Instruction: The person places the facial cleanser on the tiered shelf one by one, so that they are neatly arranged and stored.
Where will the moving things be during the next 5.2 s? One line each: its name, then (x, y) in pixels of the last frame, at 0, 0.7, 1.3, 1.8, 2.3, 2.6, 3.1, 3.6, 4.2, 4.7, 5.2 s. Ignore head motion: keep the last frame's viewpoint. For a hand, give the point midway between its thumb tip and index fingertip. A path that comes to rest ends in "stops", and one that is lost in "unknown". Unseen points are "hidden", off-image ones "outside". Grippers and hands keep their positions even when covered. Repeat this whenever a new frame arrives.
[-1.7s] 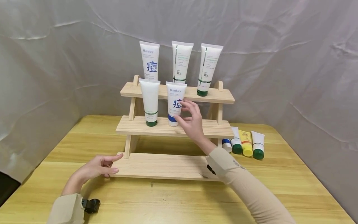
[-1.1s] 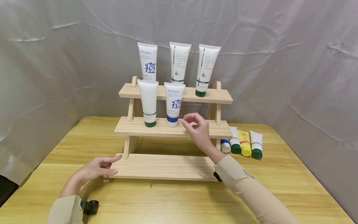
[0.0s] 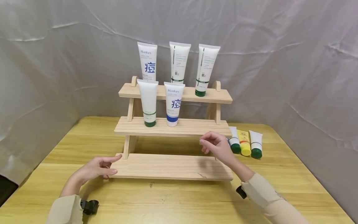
white tube with green cap: (256, 144) (256, 144) (256, 144) (256, 144) (256, 144) (256, 144) (256, 144) (256, 144) (256, 146) (259, 146) (265, 142)
right hand: (201, 141) (222, 151) (240, 152) (256, 142) (257, 138) (258, 139) (257, 141) (256, 142) (256, 145) (257, 147) (258, 144)

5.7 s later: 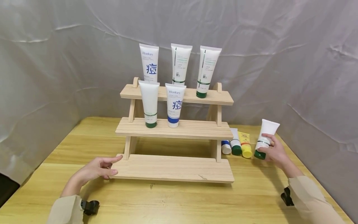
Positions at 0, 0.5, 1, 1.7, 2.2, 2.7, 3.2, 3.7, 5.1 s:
white tube with green cap: (266, 139) (261, 133) (256, 124) (249, 111) (237, 107) (221, 104) (210, 107) (207, 107) (206, 108)
right hand: (259, 141) (256, 135) (252, 127) (245, 116) (235, 112) (219, 112) (209, 113) (207, 114) (215, 124)

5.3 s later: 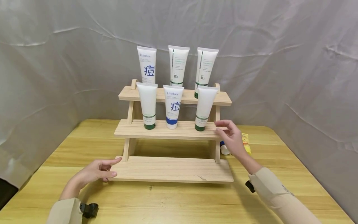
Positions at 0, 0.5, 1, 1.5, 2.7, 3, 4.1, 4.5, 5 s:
right hand: (218, 126) (229, 133) (240, 138) (249, 139) (249, 146) stops

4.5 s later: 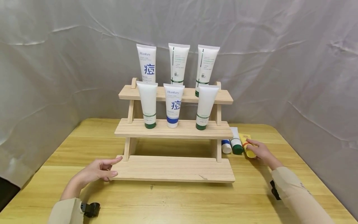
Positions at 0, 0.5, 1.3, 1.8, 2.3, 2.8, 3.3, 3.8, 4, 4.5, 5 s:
yellow cleanser tube: (248, 146) (250, 145) (262, 135) (263, 132) (264, 132) (258, 131) (246, 131) (235, 133) (228, 135) (211, 138) (199, 141)
right hand: (247, 143) (249, 144) (258, 137) (257, 137) (258, 138) (253, 137) (241, 139) (230, 142) (224, 144) (208, 147) (197, 148)

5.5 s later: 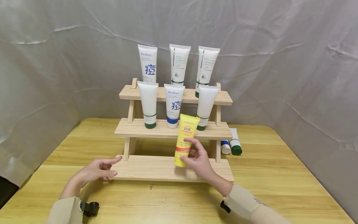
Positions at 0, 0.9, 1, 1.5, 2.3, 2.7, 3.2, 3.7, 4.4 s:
yellow cleanser tube: (185, 141) (148, 146) (145, 147) (140, 147) (143, 152) stops
right hand: (183, 148) (148, 155) (146, 155) (142, 159) (147, 166) (151, 168) (161, 163) (177, 161) (201, 160)

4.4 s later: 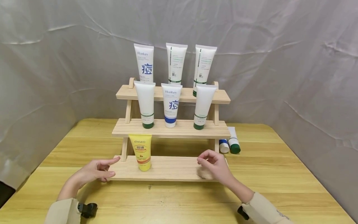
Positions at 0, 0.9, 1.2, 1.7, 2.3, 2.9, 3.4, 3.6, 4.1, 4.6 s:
white tube with green cap: (233, 141) (233, 141) (233, 141) (233, 141) (233, 141) (233, 141) (233, 141) (234, 142) (236, 144) (244, 142)
right hand: (199, 160) (226, 158) (231, 155) (235, 147) (235, 139) (232, 137) (233, 139) (233, 140) (236, 142) (240, 142)

